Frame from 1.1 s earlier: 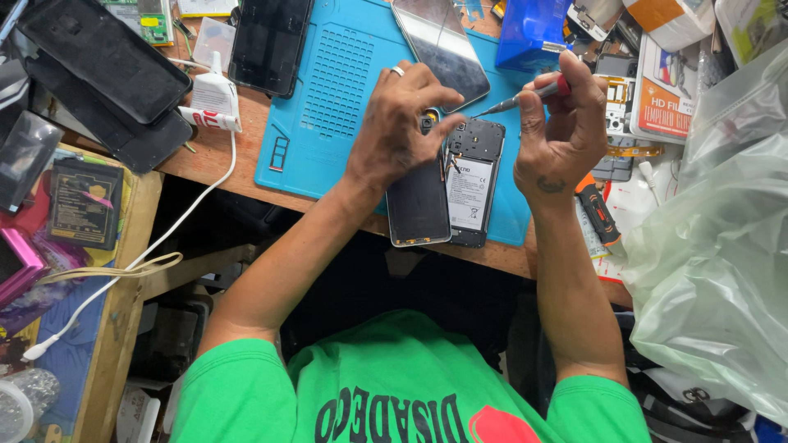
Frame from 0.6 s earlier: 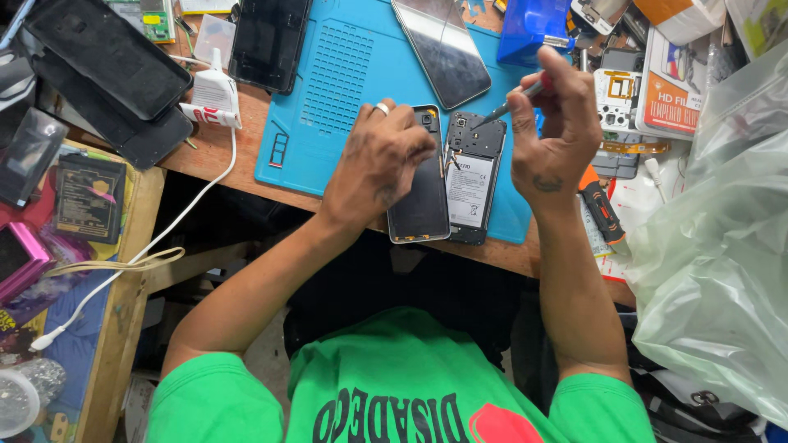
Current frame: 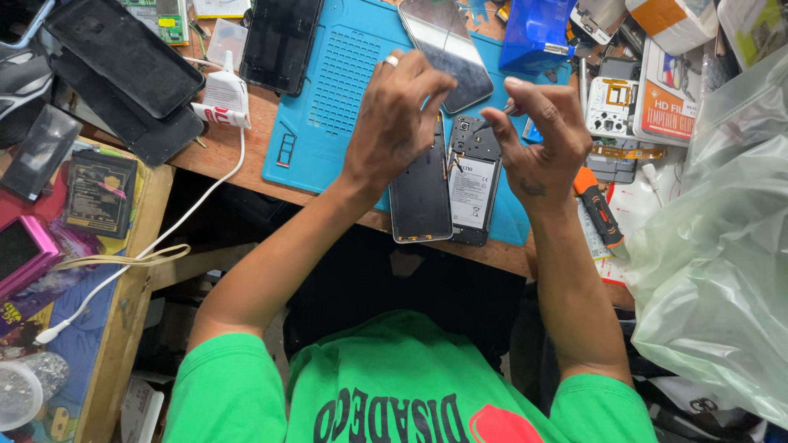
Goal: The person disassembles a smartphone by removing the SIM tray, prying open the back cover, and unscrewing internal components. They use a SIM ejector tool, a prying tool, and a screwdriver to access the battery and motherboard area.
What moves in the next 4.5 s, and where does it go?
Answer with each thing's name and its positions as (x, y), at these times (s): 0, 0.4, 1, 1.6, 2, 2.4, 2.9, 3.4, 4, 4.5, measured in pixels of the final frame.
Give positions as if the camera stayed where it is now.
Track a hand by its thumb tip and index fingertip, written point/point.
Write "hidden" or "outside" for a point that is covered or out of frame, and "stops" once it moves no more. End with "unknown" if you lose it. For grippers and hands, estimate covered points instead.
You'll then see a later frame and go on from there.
red-handled precision screwdriver: (502, 112) (514, 115) (516, 104) (508, 110) (509, 108) (509, 109) (509, 104) (521, 103) (515, 107) (524, 108)
left hand: (443, 95)/(449, 86) (427, 38)/(432, 31) (394, 26)/(399, 18) (396, 29)/(401, 23) (395, 30)/(401, 24) (395, 31)/(400, 24) (409, 45)/(413, 35) (457, 108)/(459, 101) (456, 106)/(459, 97) (475, 141)/(468, 134)
right hand: (488, 108)/(511, 78) (500, 107)/(521, 78) (517, 102)/(540, 64) (495, 109)/(515, 75) (503, 104)/(523, 67) (506, 107)/(527, 71) (500, 110)/(535, 59) (512, 105)/(554, 61) (504, 109)/(541, 61) (519, 108)/(570, 66)

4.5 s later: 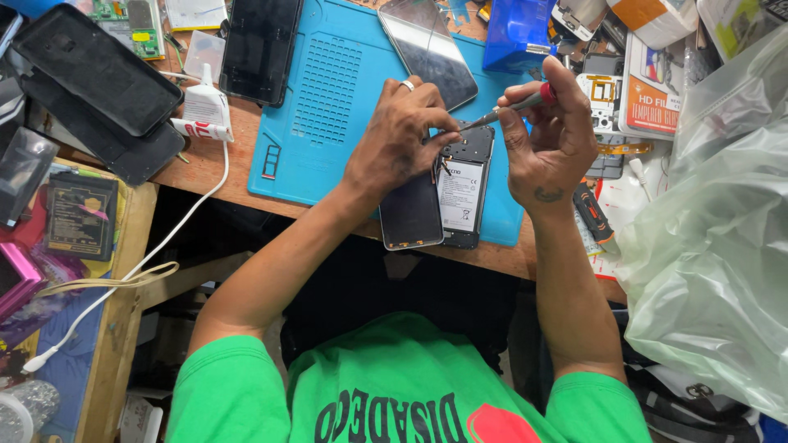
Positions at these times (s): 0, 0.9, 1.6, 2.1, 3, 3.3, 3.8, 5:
red-handled precision screwdriver: (507, 110) (516, 108) (519, 107) (518, 102) (518, 102) (519, 102) (522, 101) (527, 102)
left hand: (461, 144)/(454, 137) (429, 147)/(431, 136) (394, 54)/(398, 47) (393, 56)/(398, 50) (395, 58)/(399, 51) (396, 59)/(400, 52) (395, 59)/(400, 53) (436, 142)/(431, 141)
right hand: (503, 110)/(551, 68) (509, 102)/(539, 64) (506, 100)/(531, 66) (518, 96)/(538, 58) (519, 97)/(538, 66) (526, 92)/(546, 61) (525, 97)/(550, 57) (533, 92)/(581, 61)

